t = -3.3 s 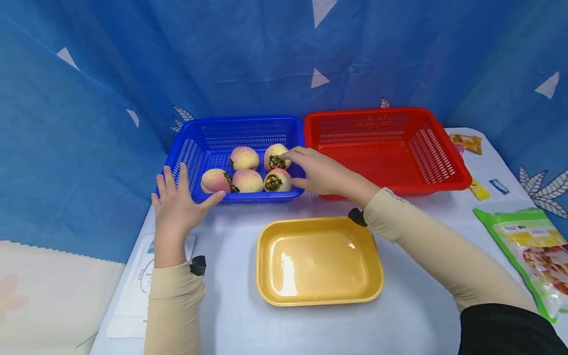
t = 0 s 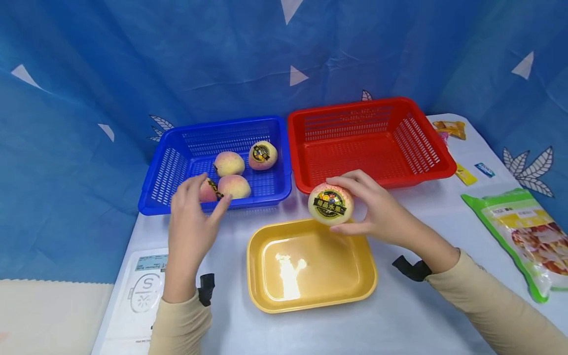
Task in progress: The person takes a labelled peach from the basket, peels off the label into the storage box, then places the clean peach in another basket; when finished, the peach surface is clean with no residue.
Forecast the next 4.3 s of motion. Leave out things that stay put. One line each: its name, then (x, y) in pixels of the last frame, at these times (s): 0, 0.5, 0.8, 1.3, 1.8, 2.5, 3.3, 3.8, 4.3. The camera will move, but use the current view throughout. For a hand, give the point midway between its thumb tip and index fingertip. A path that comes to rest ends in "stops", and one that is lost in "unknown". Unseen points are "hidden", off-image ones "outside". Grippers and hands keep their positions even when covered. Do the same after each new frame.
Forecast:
pale yellow-pink peach: (331, 204) (325, 212) (320, 215) (314, 219) (316, 222) (329, 219) (351, 210) (359, 208) (385, 171)
round black and gold label: (329, 205) (324, 213) (318, 215) (310, 220) (309, 223) (311, 231) (322, 263) stops
left hand: (215, 187) (304, 214) (312, 214) (308, 218) (307, 222) (309, 235) (320, 269) (322, 258) (303, 192)
right hand: (328, 208) (324, 216) (317, 218) (309, 222) (310, 224) (324, 222) (347, 213) (356, 210) (384, 171)

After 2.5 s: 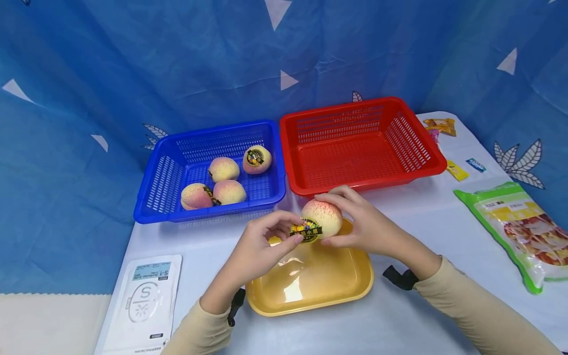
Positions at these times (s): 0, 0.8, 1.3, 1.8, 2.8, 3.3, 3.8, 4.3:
pale yellow-pink peach: (322, 218) (344, 209) (351, 206) (376, 169) (374, 146) (373, 146) (368, 148) (368, 148)
round black and gold label: (305, 231) (318, 264) stops
left hand: (303, 235) (317, 270) (318, 258) (297, 193) (298, 184) (294, 185) (218, 185) (166, 194)
right hand: (318, 222) (341, 213) (349, 209) (376, 169) (373, 145) (373, 141) (343, 140) (268, 166)

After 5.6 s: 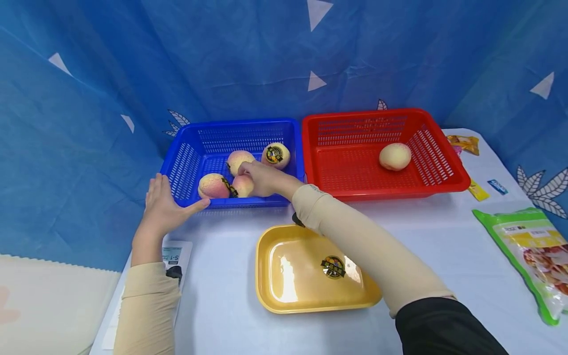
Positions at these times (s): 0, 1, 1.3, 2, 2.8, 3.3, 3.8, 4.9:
pink and yellow peach: (245, 185) (251, 180) (250, 174) (284, 167) (302, 179) (305, 183) (308, 185) (329, 186)
round black and gold label: hidden (239, 179) (239, 172) (274, 166) (294, 179) (295, 184) (297, 188) (315, 215)
right hand: (238, 185) (243, 177) (245, 172) (279, 165) (299, 178) (299, 183) (303, 187) (326, 188)

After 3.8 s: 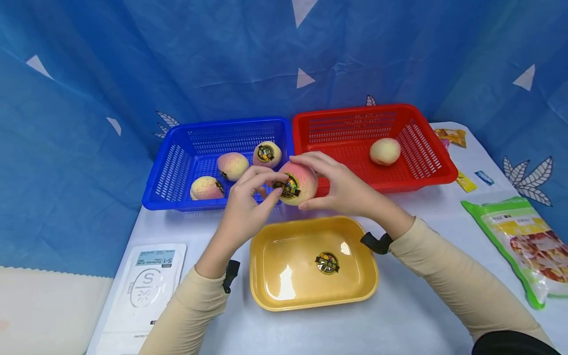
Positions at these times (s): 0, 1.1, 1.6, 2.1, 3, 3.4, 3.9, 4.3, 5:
pink and yellow peach: (298, 182) (318, 183) (334, 183) (344, 185) (405, 155) (399, 164) (396, 163) (398, 171) (398, 171)
round black and gold label: (288, 186) (306, 212) (319, 259) (326, 266) stops
left hand: (284, 186) (299, 216) (317, 263) (324, 270) (299, 185) (305, 180) (305, 180) (280, 180) (183, 184)
right hand: (294, 184) (316, 185) (334, 185) (345, 186) (406, 151) (401, 162) (397, 158) (388, 149) (278, 161)

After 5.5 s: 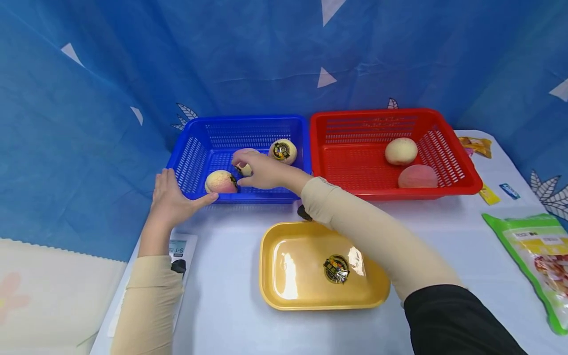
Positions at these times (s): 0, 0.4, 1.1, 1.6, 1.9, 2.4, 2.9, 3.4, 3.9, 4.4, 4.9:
pink and yellow peach: (221, 182) (220, 183) (219, 181) (234, 180) (233, 181) (236, 179) (250, 162) (268, 155) (286, 159) (296, 165) (298, 169)
round black and gold label: (234, 181) (233, 178) (229, 176) (241, 175) (240, 176) (241, 175) (255, 160) (271, 153) (288, 158) (298, 164) (296, 170)
right hand: (232, 174) (220, 178) (216, 182) (227, 182) (228, 179) (227, 177) (239, 163) (258, 154) (277, 159) (288, 164) (289, 166)

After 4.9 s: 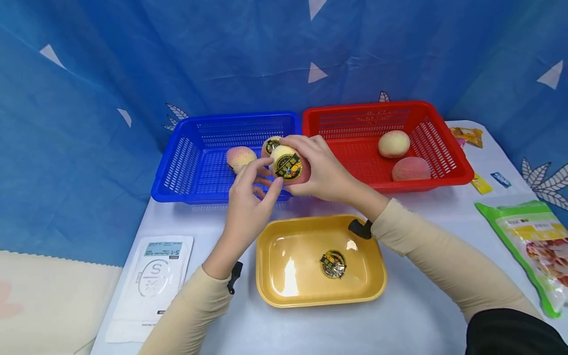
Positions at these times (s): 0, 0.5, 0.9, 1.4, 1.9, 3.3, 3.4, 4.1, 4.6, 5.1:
pink and yellow peach: (290, 166) (285, 168) (284, 171) (285, 173) (289, 175) (345, 170) (346, 170) (368, 157) (368, 156) (364, 160)
round black and gold label: (288, 167) (283, 169) (283, 173) (284, 175) (289, 178) (329, 271) stops
left hand: (277, 170) (276, 169) (276, 172) (275, 175) (282, 180) (326, 275) (326, 272) (310, 187) (317, 178) (318, 178)
right hand: (282, 163) (278, 166) (277, 169) (279, 173) (283, 174) (337, 169) (338, 169) (362, 155) stops

